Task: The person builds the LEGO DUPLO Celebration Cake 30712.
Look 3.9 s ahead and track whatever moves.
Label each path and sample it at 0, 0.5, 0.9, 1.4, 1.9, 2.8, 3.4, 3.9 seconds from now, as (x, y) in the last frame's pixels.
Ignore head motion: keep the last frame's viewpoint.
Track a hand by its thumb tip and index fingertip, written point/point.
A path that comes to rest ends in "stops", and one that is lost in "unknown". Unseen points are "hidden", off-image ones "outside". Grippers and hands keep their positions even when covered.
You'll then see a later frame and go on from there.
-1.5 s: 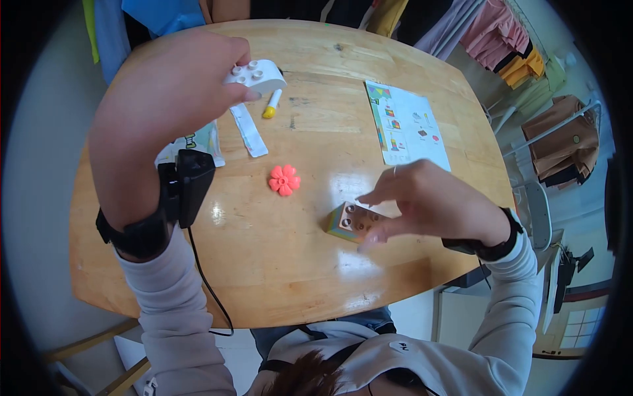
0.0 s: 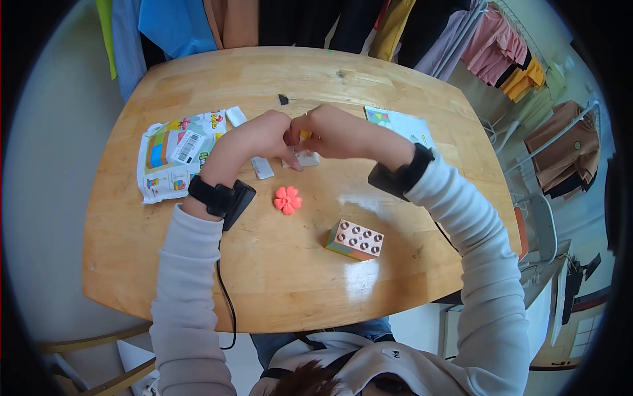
coral pink flower piece: (287, 199) (320, 205) (351, 210) (393, 218) (369, 239) (370, 233) (371, 229) (425, 185)
multicolored brick stack with brown top: (355, 241) (355, 241) (355, 241) (357, 239) (355, 231) (351, 232) (358, 229) (388, 202)
left hand: (293, 166)/(288, 144) (295, 164)/(291, 140) (298, 152)/(291, 114) (333, 255)/(337, 217) (340, 245)/(338, 225) (333, 241)/(350, 233) (346, 242)/(346, 222) (378, 215)/(378, 188)
right hand: (303, 148)/(297, 137) (311, 212)/(278, 205) (312, 203)/(292, 190) (369, 232)/(391, 212) (346, 260)/(372, 218) (344, 255)/(364, 212) (355, 254)/(370, 213) (425, 169)/(421, 169)

